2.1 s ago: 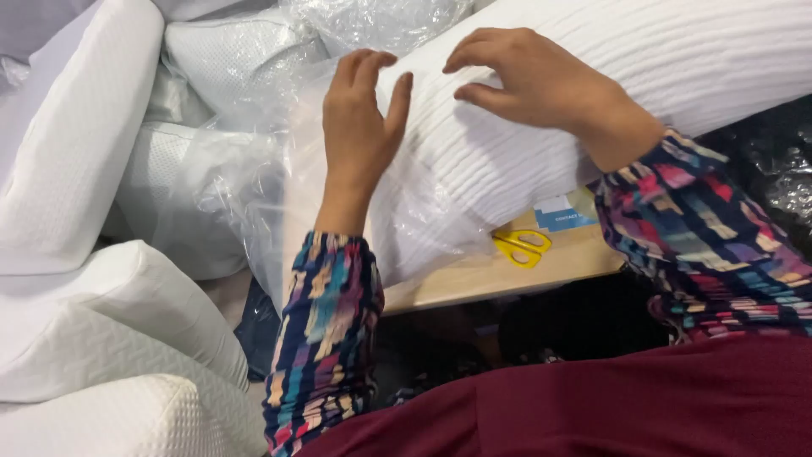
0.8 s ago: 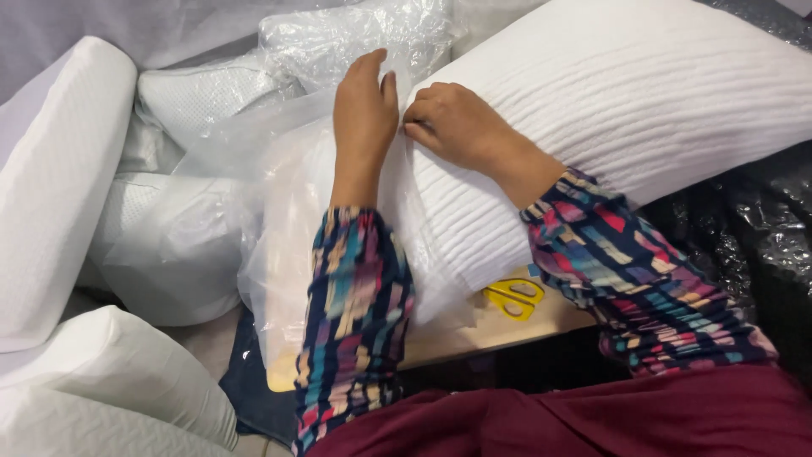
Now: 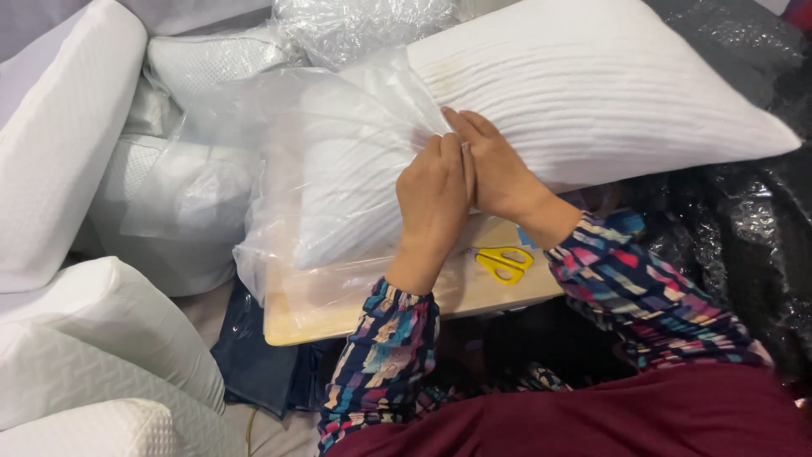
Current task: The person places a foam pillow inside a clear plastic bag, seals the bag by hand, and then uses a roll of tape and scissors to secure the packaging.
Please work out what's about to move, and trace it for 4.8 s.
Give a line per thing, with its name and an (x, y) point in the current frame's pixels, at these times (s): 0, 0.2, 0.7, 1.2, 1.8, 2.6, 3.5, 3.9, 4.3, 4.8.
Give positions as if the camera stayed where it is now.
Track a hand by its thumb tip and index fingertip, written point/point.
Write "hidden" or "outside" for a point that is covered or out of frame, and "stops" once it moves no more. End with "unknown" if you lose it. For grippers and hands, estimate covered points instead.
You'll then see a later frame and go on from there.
white ribbed pillow: (520, 121) (517, 108) (498, 120) (497, 120) (501, 121) (488, 131) (461, 110) (421, 116) stops
clear plastic bag: (324, 165) (320, 161) (348, 162) (330, 152) (313, 163) (343, 147) (334, 144) (318, 147) stops
left hand: (465, 148)/(455, 155) (449, 208)/(412, 203) (479, 220)/(469, 228) (442, 85)/(423, 84) (382, 44)/(384, 44) (455, 49)/(445, 24) (450, 201)/(446, 200) (479, 200)/(449, 206) (425, 26)/(403, 34) (378, 41)/(387, 37)
right hand: (448, 168)/(444, 143) (456, 206)/(427, 137) (467, 159)/(459, 151) (530, 68)/(551, 23) (438, 67)/(459, 67) (448, 42)/(457, 57) (467, 135)/(473, 143) (436, 164)/(424, 154) (538, 18)/(583, 27) (528, 48)/(538, 39)

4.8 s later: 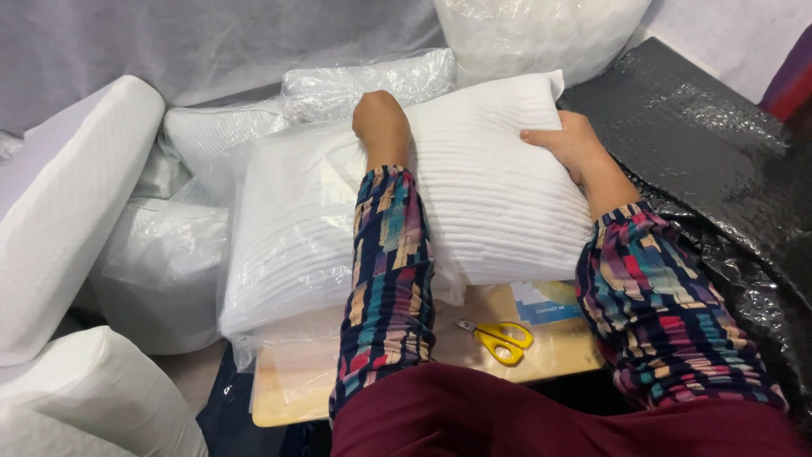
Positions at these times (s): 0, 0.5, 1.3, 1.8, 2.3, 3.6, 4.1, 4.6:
white ribbed pillow: (425, 197) (357, 222) (325, 233) (275, 236) (279, 245) (309, 283) (313, 295) (316, 295)
clear plastic bag: (324, 222) (319, 229) (302, 241) (293, 241) (298, 244) (315, 282) (327, 293) (323, 297)
left hand: (381, 122)/(389, 119) (457, 147)/(443, 134) (475, 260)/(477, 264) (474, 271)/(480, 273) (376, 312)/(335, 300) (220, 380)/(227, 351) (232, 410)/(259, 346) (277, 316)/(265, 302)
right hand: (523, 136)/(532, 126) (486, 157)/(493, 161) (457, 234)/(460, 200) (446, 210)/(446, 197) (471, 147)/(457, 153) (465, 212)/(438, 189) (448, 184)/(461, 160) (424, 244)/(419, 212)

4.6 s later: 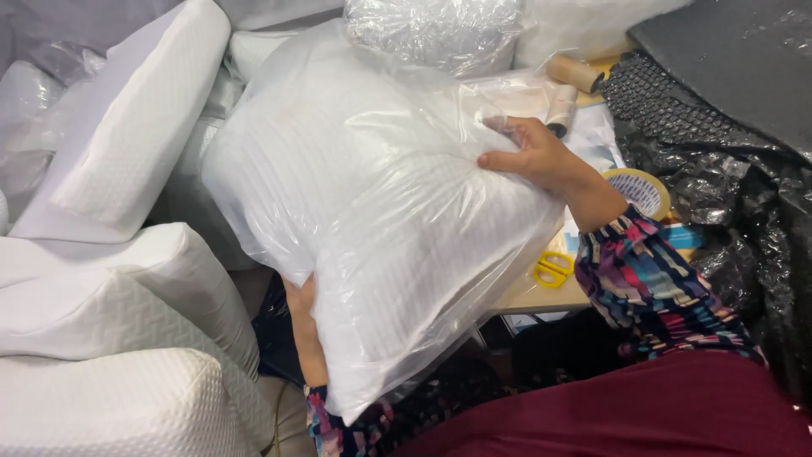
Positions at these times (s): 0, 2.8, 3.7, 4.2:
white ribbed pillow: (374, 203) (456, 161) (439, 147) (403, 155)
clear plastic bag: (381, 206) (485, 170) (457, 152) (414, 154)
left hand: (338, 218)/(324, 210) (568, 285)/(577, 234) (257, 161)/(255, 167) (260, 264)/(233, 260)
right hand: (484, 161)/(481, 130) (646, 73)/(653, 28) (619, 64)/(641, 53) unknown

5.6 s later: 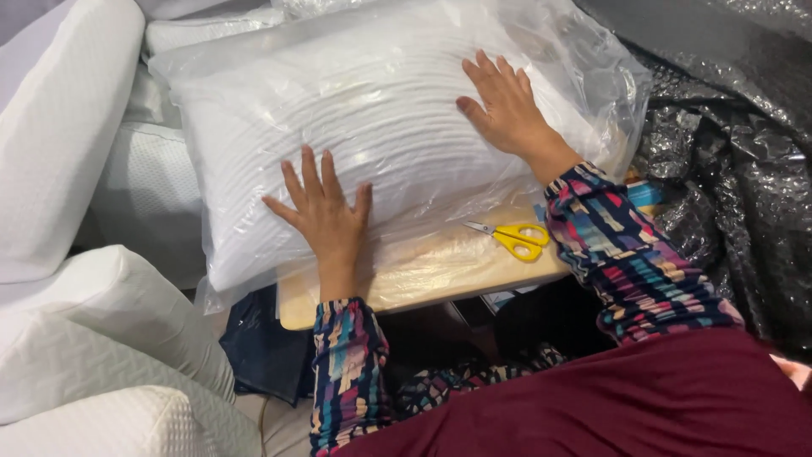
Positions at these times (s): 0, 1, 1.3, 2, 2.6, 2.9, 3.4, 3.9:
white ribbed pillow: (387, 127) (374, 130) (378, 129) (386, 120) (363, 122) (339, 122) (338, 127) (355, 128)
clear plastic bag: (406, 127) (401, 129) (399, 130) (404, 129) (388, 120) (371, 122) (361, 126) (380, 131)
left hand: (367, 182)/(325, 151) (359, 186)/(327, 159) (361, 187)/(326, 161) (376, 203)/(340, 169) (353, 204)/(308, 184) (330, 203)/(280, 187) (220, 263)/(199, 262) (217, 286)/(179, 288)
right hand: (459, 101)/(466, 64) (443, 112)/(448, 80) (446, 102)/(455, 71) (582, 30)/(588, 21) (429, 89)/(433, 27) (416, 89)/(421, 39) (414, 100)/(420, 45) (448, 126)/(444, 65)

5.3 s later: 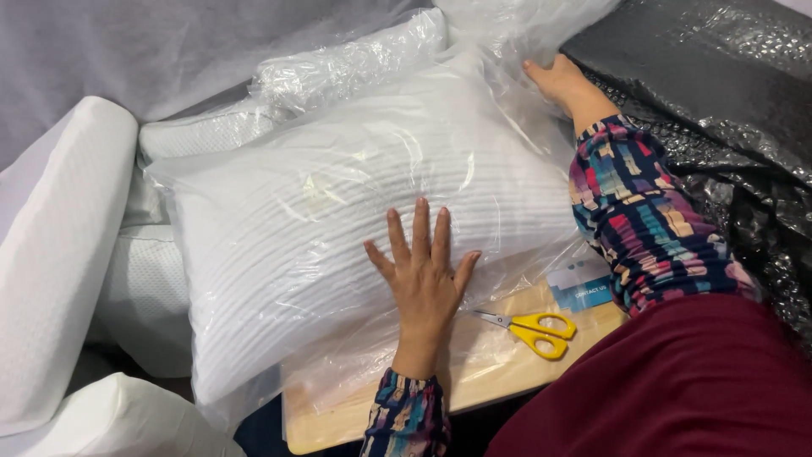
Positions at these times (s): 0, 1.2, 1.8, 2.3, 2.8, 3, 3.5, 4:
white ribbed pillow: (368, 216) (345, 225) (343, 213) (363, 233) (381, 236) (390, 217) (386, 217) (372, 249)
clear plastic bag: (387, 209) (375, 215) (375, 207) (390, 229) (407, 225) (413, 221) (397, 243) (386, 274)
left hand: (481, 249)/(445, 208) (417, 303)/(431, 301) (351, 242)/(361, 233) (336, 259)/(325, 241) (305, 272)/(311, 248) (278, 262)/(284, 234) (263, 202)/(253, 167) (325, 271)/(280, 233)
right hand: (524, 63)/(559, 58) (375, 101)/(394, 107) (382, 88)/(390, 95) (354, 109)/(377, 98) (379, 80)/(388, 87) (399, 47)/(412, 59) (456, 110)/(484, 92) (435, 217)/(444, 151)

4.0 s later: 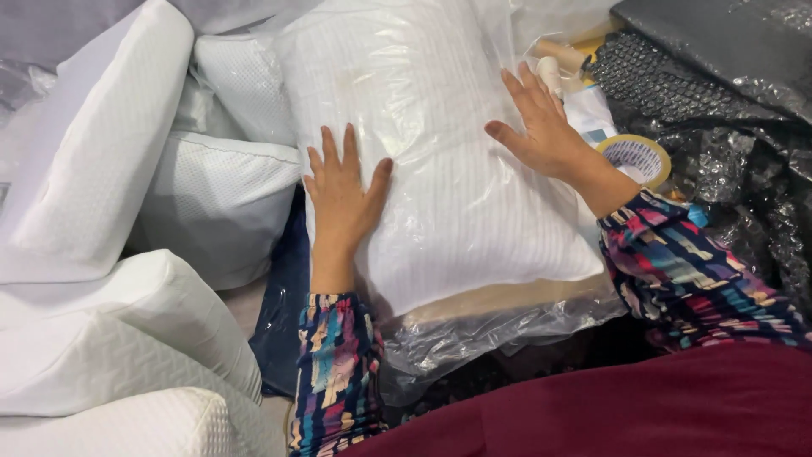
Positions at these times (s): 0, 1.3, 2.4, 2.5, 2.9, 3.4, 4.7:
white ribbed pillow: (425, 152) (433, 171) (421, 170) (425, 178) (419, 174) (418, 180) (417, 167)
clear plastic bag: (434, 178) (442, 195) (431, 194) (436, 198) (427, 194) (425, 197) (429, 188)
left hand: (385, 159)/(345, 126) (375, 282)/(324, 230) (331, 241)/(291, 213) (323, 271)/(286, 238) (364, 332)/(302, 266) (421, 332)/(411, 284) (398, 331)/(398, 305)
right hand: (489, 126)/(502, 75) (540, 125)/(531, 104) (515, 137)/(512, 135) (528, 139)/(528, 125) (470, 280)/(442, 202) (465, 274)/(434, 199) (474, 276)/(457, 207)

